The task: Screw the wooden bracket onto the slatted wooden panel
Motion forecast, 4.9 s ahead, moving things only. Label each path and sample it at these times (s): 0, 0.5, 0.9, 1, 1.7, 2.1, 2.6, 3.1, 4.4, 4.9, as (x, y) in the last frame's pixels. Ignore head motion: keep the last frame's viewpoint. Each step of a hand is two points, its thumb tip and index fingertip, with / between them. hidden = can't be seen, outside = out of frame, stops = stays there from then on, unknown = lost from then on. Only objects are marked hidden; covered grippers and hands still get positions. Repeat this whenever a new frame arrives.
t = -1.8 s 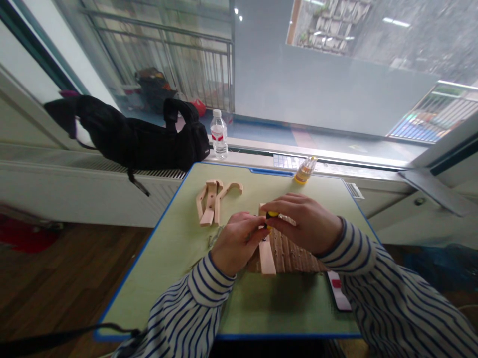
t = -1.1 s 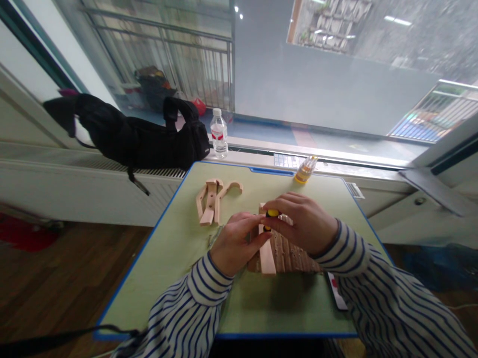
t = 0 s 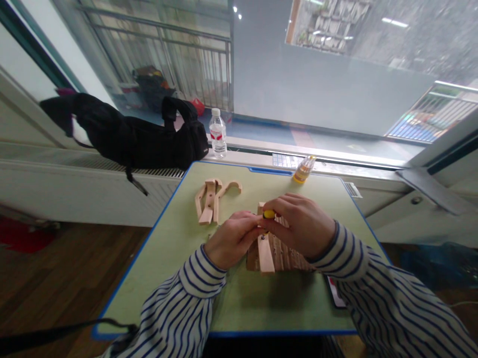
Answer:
right hand: (262, 223)/(264, 216) (260, 227)/(257, 209) (264, 224)/(258, 214) (265, 224)/(260, 215) (262, 221)/(263, 215) (264, 222)/(255, 204) (266, 220)/(260, 212) (263, 219)/(261, 210) (264, 221)/(265, 213) (263, 223)/(256, 205)

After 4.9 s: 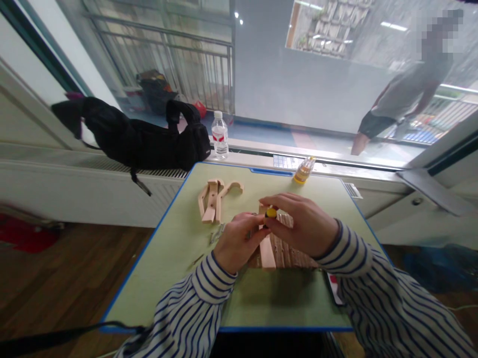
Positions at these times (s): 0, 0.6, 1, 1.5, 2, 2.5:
right hand: (266, 221)/(259, 205) (266, 219)/(262, 212) (267, 217)/(264, 209) (269, 223)/(257, 209) (270, 220)/(264, 214) (271, 219)/(265, 212)

